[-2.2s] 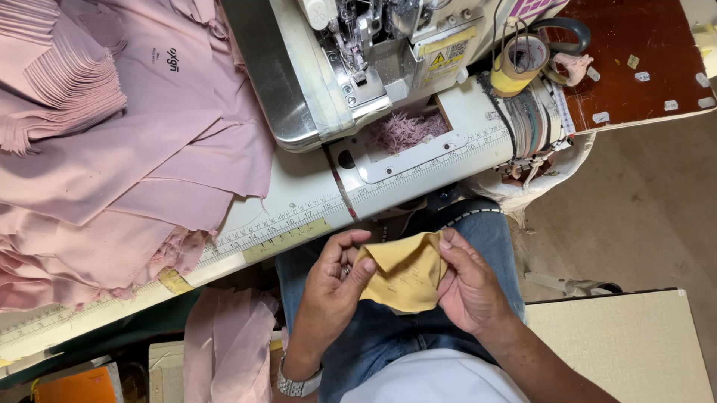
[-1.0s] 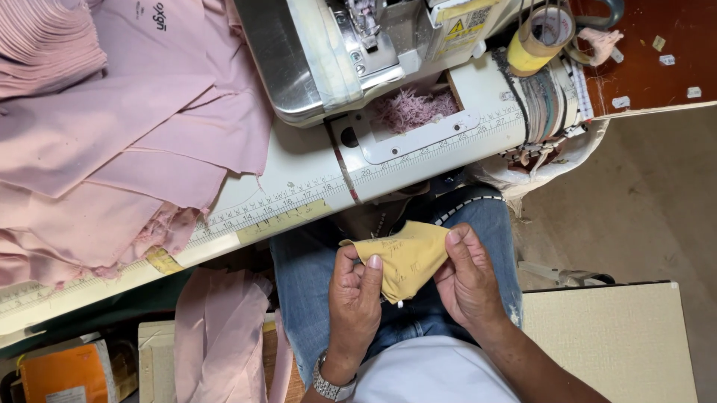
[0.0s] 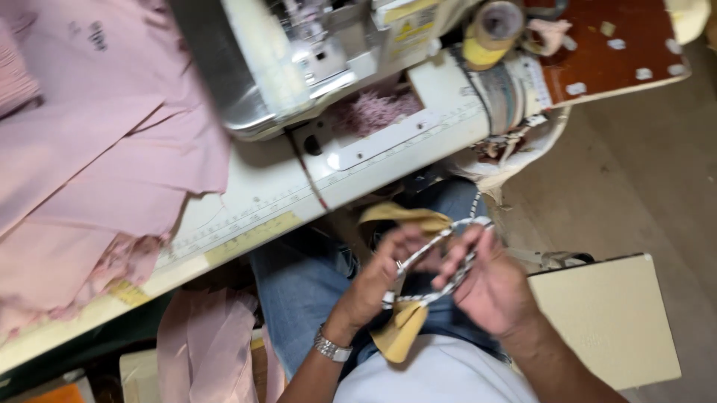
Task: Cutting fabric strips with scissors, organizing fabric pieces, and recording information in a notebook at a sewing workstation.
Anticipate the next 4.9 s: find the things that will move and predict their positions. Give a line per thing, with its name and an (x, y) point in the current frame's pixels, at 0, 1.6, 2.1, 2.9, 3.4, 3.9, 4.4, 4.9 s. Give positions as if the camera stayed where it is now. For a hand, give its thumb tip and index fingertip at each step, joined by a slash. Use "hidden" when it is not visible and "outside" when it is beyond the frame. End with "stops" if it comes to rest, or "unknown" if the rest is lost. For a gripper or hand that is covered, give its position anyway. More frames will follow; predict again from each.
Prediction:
black-and-white striped cord: (446, 274) (488, 309) (488, 309) (488, 309) (488, 309) hidden hidden hidden
brown notebook: (614, 45) (614, 45) (614, 45) (614, 45) (614, 45) outside (613, 3) outside
black ballpoint pen: hidden hidden hidden hidden hidden hidden outside (671, 83)
right hand: (490, 235)/(472, 242) (620, 125)/(599, 110) (626, 107)/(607, 97) (574, 118)/(565, 110) (591, 128)/(573, 118) (613, 75)/(612, 67) (582, 6)/outside outside

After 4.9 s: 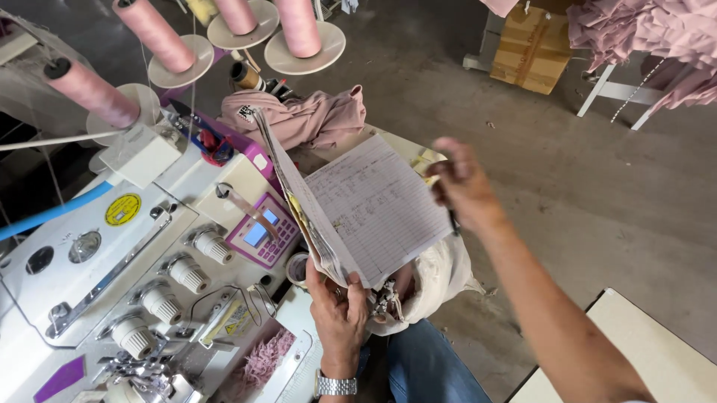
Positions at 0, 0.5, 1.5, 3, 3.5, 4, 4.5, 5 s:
black ballpoint pen: (450, 213) (465, 155) (395, 147) (362, 171) (376, 163) (366, 168) stops
right hand: (439, 170)/(435, 149) (424, 160)/(411, 164) (356, 169)/(354, 178) (340, 193)/(338, 199) (348, 184)/(348, 187) (343, 188)/(349, 198) stops

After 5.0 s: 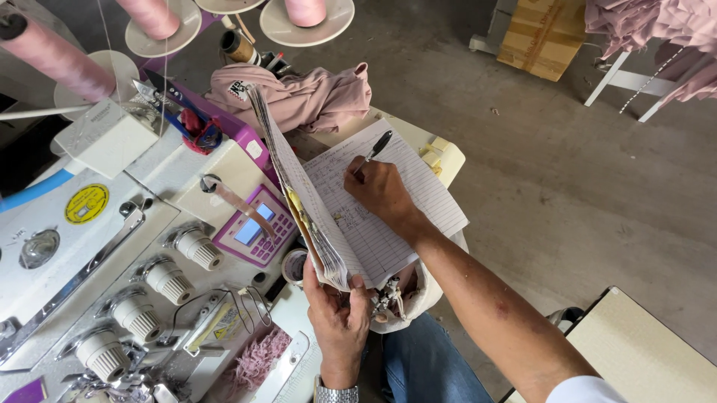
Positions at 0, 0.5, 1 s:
brown notebook: (355, 204) (358, 204) (384, 201)
black ballpoint pen: (373, 152) (390, 150) hidden
left hand: (357, 283)/(313, 254) (361, 280)/(324, 254) (404, 288)/(389, 263)
right hand: (349, 176)/(351, 183) (350, 164)/(345, 168) (489, 220)/(470, 225)

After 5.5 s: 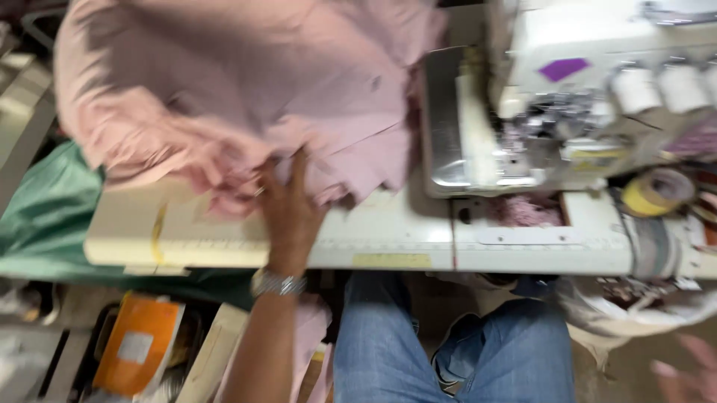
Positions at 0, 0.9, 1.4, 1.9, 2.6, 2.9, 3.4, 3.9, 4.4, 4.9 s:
stack of long pink fabric strips: hidden (256, 379) (266, 367) outside (446, 332) (484, 356) (466, 355) (473, 354) (491, 373) (328, 260)
large pile of pink shirt panels: (247, 95) (291, 204) stops
left hand: (325, 202)/(307, 147) outside/(234, 396) (307, 338)/(317, 331) outside (463, 357)/(470, 342) (465, 356)/(472, 351) (452, 365)/(461, 360) (446, 360)/(455, 356) (454, 367)/(467, 359) (119, 180)/(113, 181)
right hand: (626, 349)/(647, 319) (469, 338)/(469, 329) (475, 341)/(474, 332) (460, 340)/(454, 327) (490, 351)/(476, 336) (490, 360)/(482, 347) (475, 364)/(473, 351) (479, 359)/(469, 344) (472, 361)/(477, 350) (521, 314)/(513, 309)

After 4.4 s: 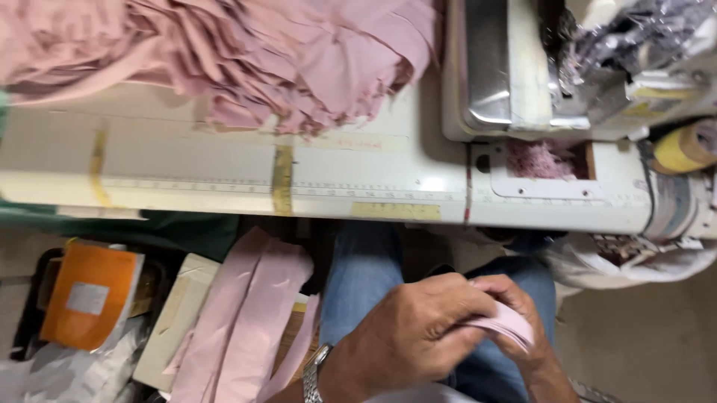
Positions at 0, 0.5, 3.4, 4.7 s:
black-handled scissors: hidden hidden (456, 313) (431, 288)
stack of long pink fabric strips: (499, 325) (319, 210) (260, 161) (260, 161)
left hand: (485, 325)/(503, 317) (20, 69)/(10, 70) (439, 297)/(466, 280) (388, 183)/(389, 180)
right hand: (464, 310)/(469, 300) (523, 265)/(512, 260) (503, 357)/(492, 335) (438, 317)/(411, 288)

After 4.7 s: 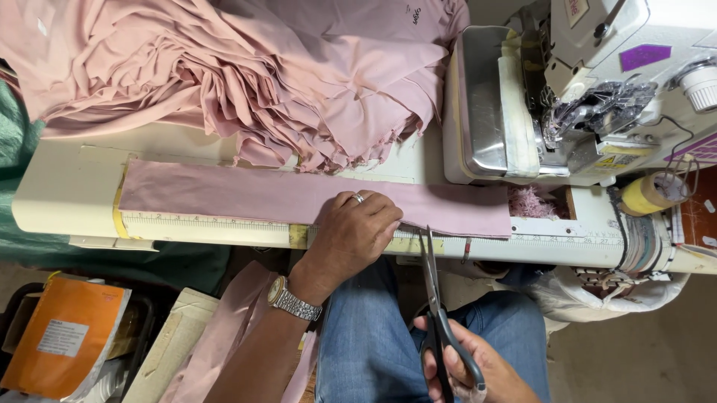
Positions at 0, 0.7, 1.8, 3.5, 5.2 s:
black-handled scissors: (439, 319) (411, 298) (409, 261) (698, 324) hidden
right hand: (444, 349)/(415, 322) (406, 318)/(389, 296) (403, 278)/(387, 273) (680, 356)/(692, 320) (591, 367)/(584, 354)

